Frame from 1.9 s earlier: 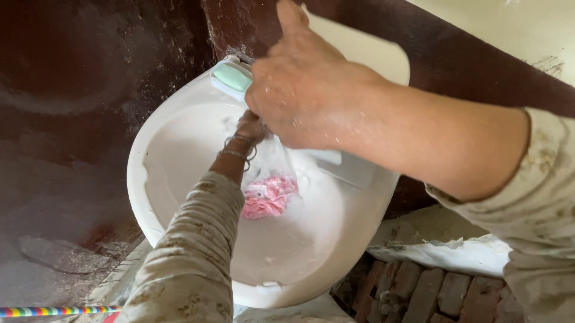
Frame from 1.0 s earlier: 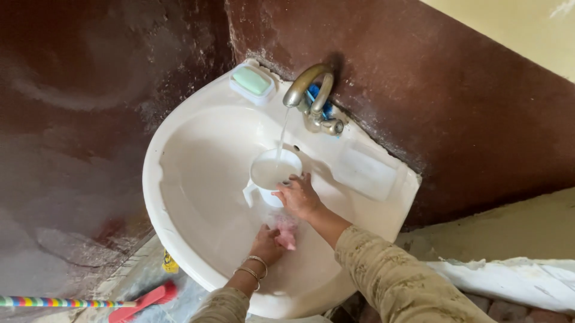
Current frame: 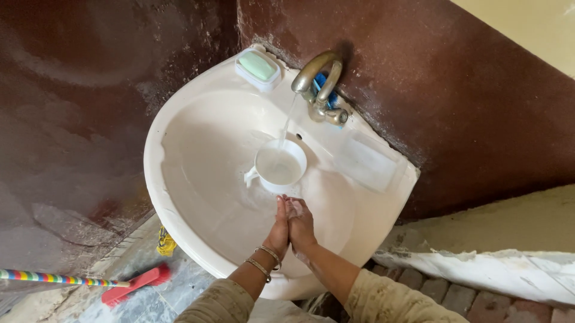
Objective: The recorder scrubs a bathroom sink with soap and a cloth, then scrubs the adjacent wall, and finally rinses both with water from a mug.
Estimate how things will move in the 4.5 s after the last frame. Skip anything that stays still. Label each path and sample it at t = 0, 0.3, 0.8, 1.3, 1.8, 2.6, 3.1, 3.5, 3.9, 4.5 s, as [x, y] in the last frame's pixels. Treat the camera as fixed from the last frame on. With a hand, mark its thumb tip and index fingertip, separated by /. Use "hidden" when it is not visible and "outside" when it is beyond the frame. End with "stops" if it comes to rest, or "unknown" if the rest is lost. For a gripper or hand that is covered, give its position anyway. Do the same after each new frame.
pink cloth: [291, 208] [291, 208] [290, 213] [347, 163] [362, 166] stops
left hand: [278, 201]/[292, 198] [283, 213]/[280, 202] [288, 220]/[280, 200] [290, 244]/[288, 231] [293, 247]/[288, 238] [291, 247]/[284, 236] [288, 245]/[282, 236] [287, 244]/[281, 237] [289, 245]/[285, 242] [288, 254]/[285, 252]
right hand: [289, 204]/[286, 200] [283, 206]/[282, 208] [285, 201]/[281, 219] [349, 153]/[349, 152] [333, 174]/[339, 154] [283, 173]/[281, 163] [283, 127]/[281, 122] [278, 122]/[278, 119] [275, 181]/[277, 177] [279, 169]/[284, 170]

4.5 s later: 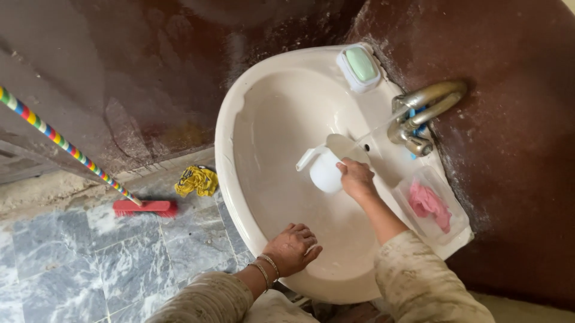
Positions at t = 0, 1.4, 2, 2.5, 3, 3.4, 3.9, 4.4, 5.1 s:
white plastic mug: [337, 163] [338, 180] [264, 197] [257, 195] [264, 135] [317, 160] [240, 181] [333, 134] [335, 123]
left hand: [319, 250]/[314, 246] [254, 194]/[225, 182] [234, 138]/[216, 129] [221, 156]/[201, 152] [265, 85]/[246, 77] [311, 142]/[318, 136] [249, 161]/[258, 154] [274, 205]/[259, 203] [267, 183]/[257, 182]
right hand: [340, 165]/[342, 168] [348, 190]/[348, 191] [260, 203]/[268, 201] [250, 194]/[258, 191] [254, 121]/[265, 122] [314, 156]/[322, 157] [234, 177]/[249, 177] [325, 143]/[329, 148] [294, 173]/[307, 155]

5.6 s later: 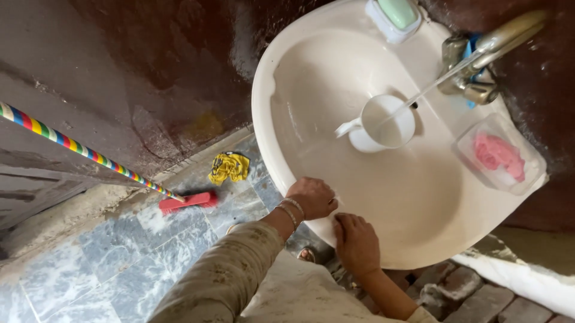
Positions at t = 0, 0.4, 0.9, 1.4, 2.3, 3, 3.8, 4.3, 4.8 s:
left hand: [335, 201]/[321, 203] [313, 196]/[305, 195] [297, 174]/[290, 174] [292, 168]/[295, 163] [280, 155]/[271, 149] [320, 116]/[325, 120] [367, 110]/[376, 107] [368, 107]/[370, 112] [345, 131]/[346, 125]
right hand: [337, 224]/[337, 218] [333, 217]/[334, 220] [336, 216]/[338, 221] [330, 212]/[334, 217] [319, 207]/[330, 197] [323, 204]/[322, 203] stops

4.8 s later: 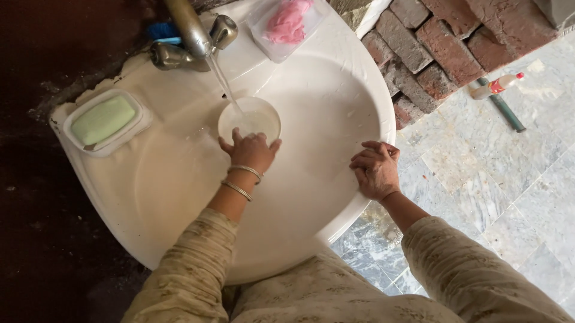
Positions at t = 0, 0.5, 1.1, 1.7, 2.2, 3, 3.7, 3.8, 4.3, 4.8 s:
white plastic mug: [249, 126] [248, 128] [249, 129] [252, 141] [344, 173] [303, 159] [265, 149] [262, 151] [268, 102] [278, 83]
pink cloth: [288, 21] [288, 21] [288, 21] [288, 21] [288, 21] [288, 21] [288, 21] [296, 21] [353, 110] [363, 123]
clear plastic container: [287, 23] [287, 23] [287, 23] [287, 23] [287, 23] [287, 23] [291, 15] [293, 24] [350, 108] [357, 122]
left hand: [275, 142]/[263, 140] [267, 156]/[261, 157] [264, 155]/[261, 157] [255, 168]/[256, 167] [327, 187]/[326, 187] [288, 181]/[294, 173] [260, 176]/[264, 170] [260, 174]/[264, 167] [272, 99]/[272, 100] [290, 52]/[285, 58]
right hand: [357, 168]/[353, 170] [357, 171]/[353, 171] [358, 170]/[352, 170] [358, 171]/[352, 158] [343, 178]/[394, 157] [354, 136]/[379, 100] [285, 45]/[289, 50] [295, 57]/[295, 53] [360, 131]/[353, 119] [365, 148]/[363, 138]

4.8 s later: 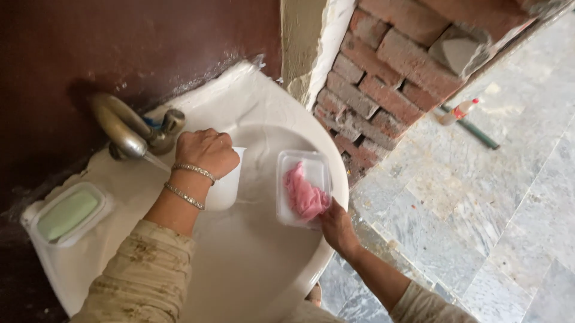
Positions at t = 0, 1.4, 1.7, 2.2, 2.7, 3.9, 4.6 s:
white plastic mug: [218, 178] [209, 198] [219, 193] [221, 204] stops
pink cloth: [305, 192] [298, 211] [290, 210] [265, 140] [245, 105] [256, 109] [256, 109]
clear plastic container: [304, 189] [298, 208] [292, 205] [268, 136] [250, 101] [259, 104] [259, 104]
left hand: [223, 152]/[224, 153] [217, 214]/[215, 215] [218, 225]/[217, 218] [212, 239]/[207, 222] [206, 258]/[204, 244] [238, 312]/[236, 302] [257, 306]/[252, 297]
right hand: [320, 209]/[317, 198] [313, 224]/[309, 213] [302, 222]/[295, 213] [271, 157]/[268, 155] [249, 114]/[257, 121] [330, 194]/[322, 172] [335, 203]/[325, 180]

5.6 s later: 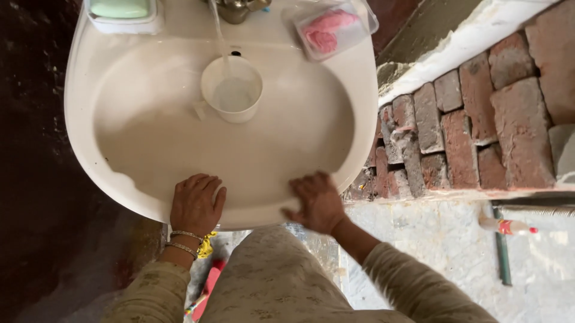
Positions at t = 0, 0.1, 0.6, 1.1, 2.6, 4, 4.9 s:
white plastic mug: [232, 89] [232, 89] [232, 89] [232, 89] [263, 91] [425, 119] [371, 154]
left hand: [224, 189]/[219, 182] [224, 190]/[219, 182] [228, 192]/[219, 180] [229, 188]/[220, 177] [222, 204]/[184, 204] [340, 175]/[346, 161] [291, 185]/[272, 186]
right hand: [284, 205]/[293, 179] [272, 215]/[281, 187] [340, 147]/[338, 123] [366, 126]/[382, 89] [275, 117]/[275, 109] [473, 124]/[470, 120] [386, 180]/[382, 163]

